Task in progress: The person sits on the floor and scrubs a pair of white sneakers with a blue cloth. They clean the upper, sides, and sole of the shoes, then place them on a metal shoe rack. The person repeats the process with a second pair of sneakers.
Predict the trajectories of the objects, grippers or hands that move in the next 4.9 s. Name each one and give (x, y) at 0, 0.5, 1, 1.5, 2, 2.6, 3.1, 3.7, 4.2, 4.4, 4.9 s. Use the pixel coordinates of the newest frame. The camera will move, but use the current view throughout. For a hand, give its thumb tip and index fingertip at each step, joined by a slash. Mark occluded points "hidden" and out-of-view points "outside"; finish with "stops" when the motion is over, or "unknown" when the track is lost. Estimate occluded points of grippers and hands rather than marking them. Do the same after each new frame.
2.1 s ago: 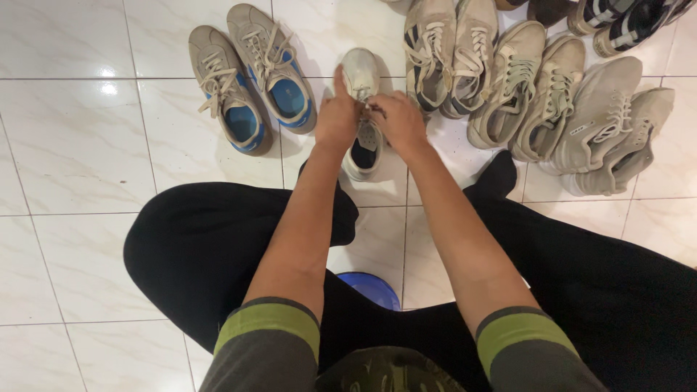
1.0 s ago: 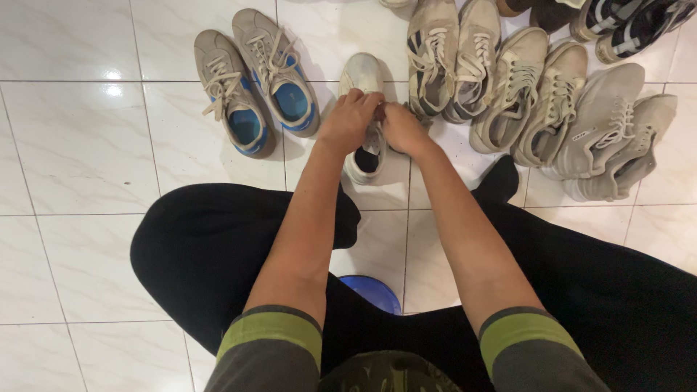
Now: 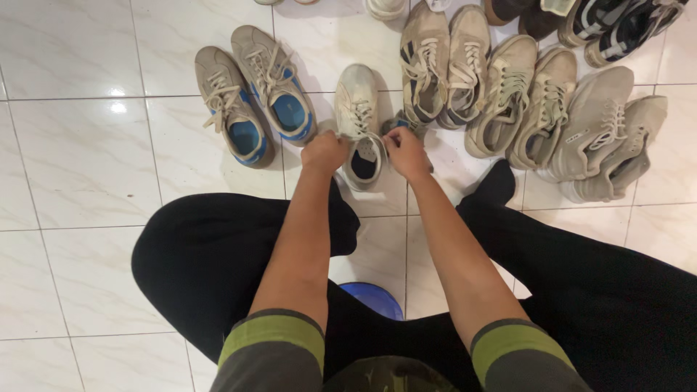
white sneaker: (359, 125) (353, 129) (339, 73) (340, 56) (341, 49) (341, 49) (341, 49) (355, 55) (350, 64) (347, 57) (346, 59)
white sock: hidden outside outside outside outside (388, 53) (386, 81) (401, 58) (387, 62) (377, 71) (359, 94)
left hand: (346, 136)/(332, 136) (350, 148)/(344, 122) (344, 92)/(335, 62) (346, 51)/(332, 26) (381, 44)/(364, 0) (390, 65)/(390, 51) (375, 88)/(369, 57) (339, 75)/(344, 62) (352, 82)/(350, 78) (347, 65)/(348, 57) (351, 61)/(343, 63)
right hand: (385, 139)/(389, 137) (375, 148)/(377, 144) (411, 76)/(411, 66) (418, 20)/outside outside (403, 65)/(401, 45) (400, 78)/(390, 61) (396, 53)/(402, 41) (377, 58)/(385, 34) (371, 75)/(385, 45) (357, 113)/(348, 101)

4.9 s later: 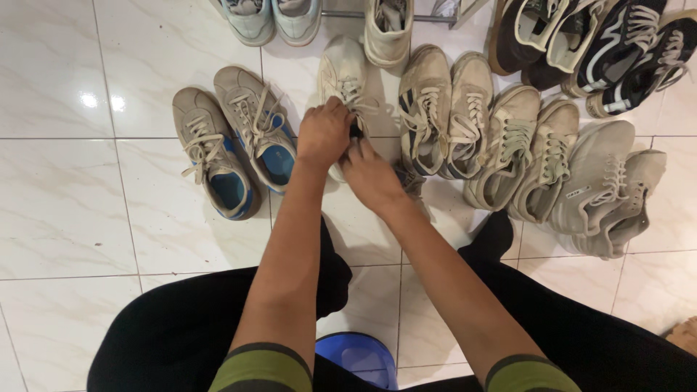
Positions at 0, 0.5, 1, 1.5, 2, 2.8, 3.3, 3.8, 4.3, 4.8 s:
white sneaker: (345, 96) (357, 118) (348, 105) (338, 80) (355, 47) (341, 37) (342, 24) outside outside outside
white sneaker: (389, 28) (389, 28) (389, 28) (389, 28) (389, 28) outside outside outside outside outside
white sock: (357, 133) (361, 150) (370, 141) (362, 117) outside stops
left hand: (352, 115)/(344, 116) (356, 131)/(349, 132) (361, 141)/(316, 118) (349, 127)/(342, 134) (363, 129)/(331, 91) (349, 120)/(342, 105) (355, 100)/(340, 80) (366, 54)/(358, 38) (376, 47)/(362, 21) (424, 14)/outside
right hand: (356, 167)/(347, 154) (378, 151)/(377, 140) (373, 146)/(389, 120) (365, 142)/(372, 126) (368, 150)/(373, 125) (391, 88)/(393, 35) (405, 51)/(407, 39) (400, 43)/(420, 26) (403, 44)/(422, 20) outside

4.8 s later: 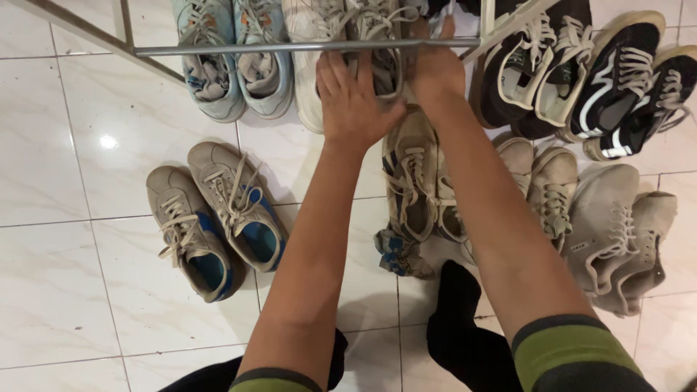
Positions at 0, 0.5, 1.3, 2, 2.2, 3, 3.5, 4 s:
white sneaker: (380, 46) (390, 35) (390, 35) (388, 62) stops
bunch of black and white socks: (449, 16) (445, 8) (426, 13) (475, 90) (477, 88) (479, 76) (458, 113) (456, 135)
left hand: (400, 102)/(360, 44) (410, 88)/(370, 25) (417, 88)/(386, 31) (429, 134)/(435, 99) (433, 126)/(440, 90) (461, 85)/(446, 63) (411, 152)/(403, 124) (344, 143)/(312, 105)
right hand: (420, 62)/(422, 24) (426, 41)/(434, 4) (419, 55)/(433, 43) (463, 123)/(464, 94) (490, 80)/(488, 61) unknown

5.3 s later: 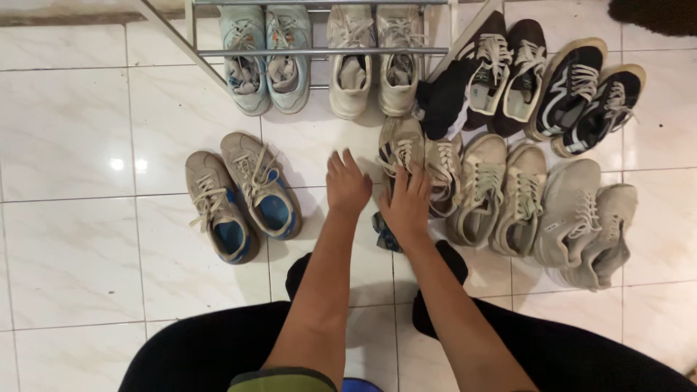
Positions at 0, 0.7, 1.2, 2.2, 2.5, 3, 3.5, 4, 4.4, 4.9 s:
grey and blue sneaker: (261, 185) (261, 185) (269, 164) (307, 207) (337, 183) (540, 272) (556, 263) (592, 261) (544, 235) (538, 265)
blue patterned cloth: (384, 232) (389, 216) (394, 217) (380, 186) (449, 197) (645, 252) (538, 224) outside (531, 203) (625, 179)
left hand: (367, 178)/(343, 149) (353, 242)/(338, 223) (311, 207)/(291, 190) (296, 203)/(299, 207) (333, 219)/(335, 208) (517, 342)/(481, 315) (547, 324)/(510, 305) (554, 335)/(531, 302) (532, 300)/(507, 277) (546, 332)/(519, 305)
right hand: (385, 190)/(399, 165) (381, 256)/(384, 222) (381, 254)/(385, 224) (403, 197)/(406, 189) (503, 241)/(509, 227) (676, 357)/outside (560, 308)/(597, 275) outside (564, 281)/(574, 247) (668, 262)/outside

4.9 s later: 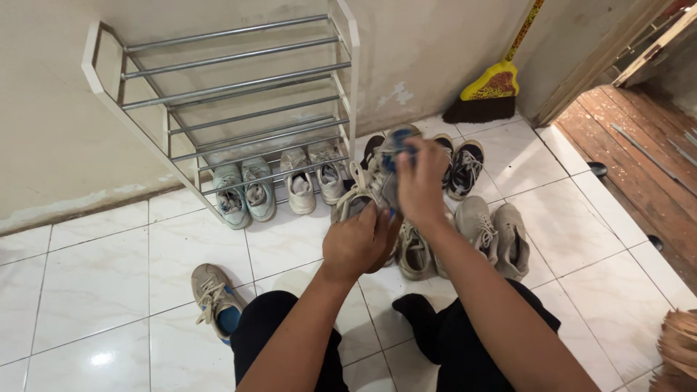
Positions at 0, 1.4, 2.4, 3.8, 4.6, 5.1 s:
grey and blue sneaker: (376, 191) (374, 185) (369, 183) (370, 172) (371, 172) (369, 164)
blue patterned cloth: (399, 147) (406, 134) (404, 139) (408, 135) (407, 133) (369, 174)
left hand: (387, 213)/(375, 211) (372, 209)/(360, 205) (368, 208)/(357, 205) (366, 205)/(355, 202) (367, 205)/(355, 204) (363, 205)/(351, 195)
right hand: (404, 156)/(416, 139) (400, 156)/(398, 139) (399, 162)/(399, 142) (403, 163)/(397, 136) (404, 161)/(398, 135) (375, 198)/(365, 173)

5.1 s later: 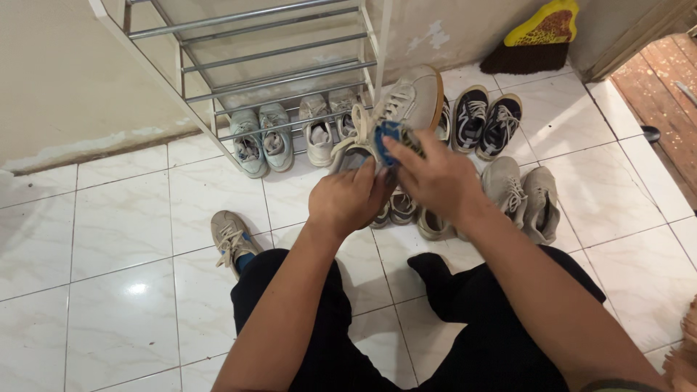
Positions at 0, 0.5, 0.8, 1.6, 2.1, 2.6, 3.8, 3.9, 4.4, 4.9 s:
grey and blue sneaker: (394, 128) (394, 134) (390, 125) (389, 125) (394, 138) (391, 129) (402, 140) (403, 140) (396, 127) (392, 138)
blue patterned cloth: (393, 140) (429, 111) (388, 146) (388, 148) (445, 96) (390, 140) (463, 88) (462, 90) (393, 136) (434, 102)
right hand: (398, 167)/(388, 138) (426, 138)/(423, 108) (391, 175)/(385, 144) (388, 177)/(385, 146) (436, 117)/(437, 90) (393, 164)/(387, 136) (455, 112)/(451, 86) (460, 111)/(458, 84) (401, 164)/(395, 133) (436, 123)/(436, 95)

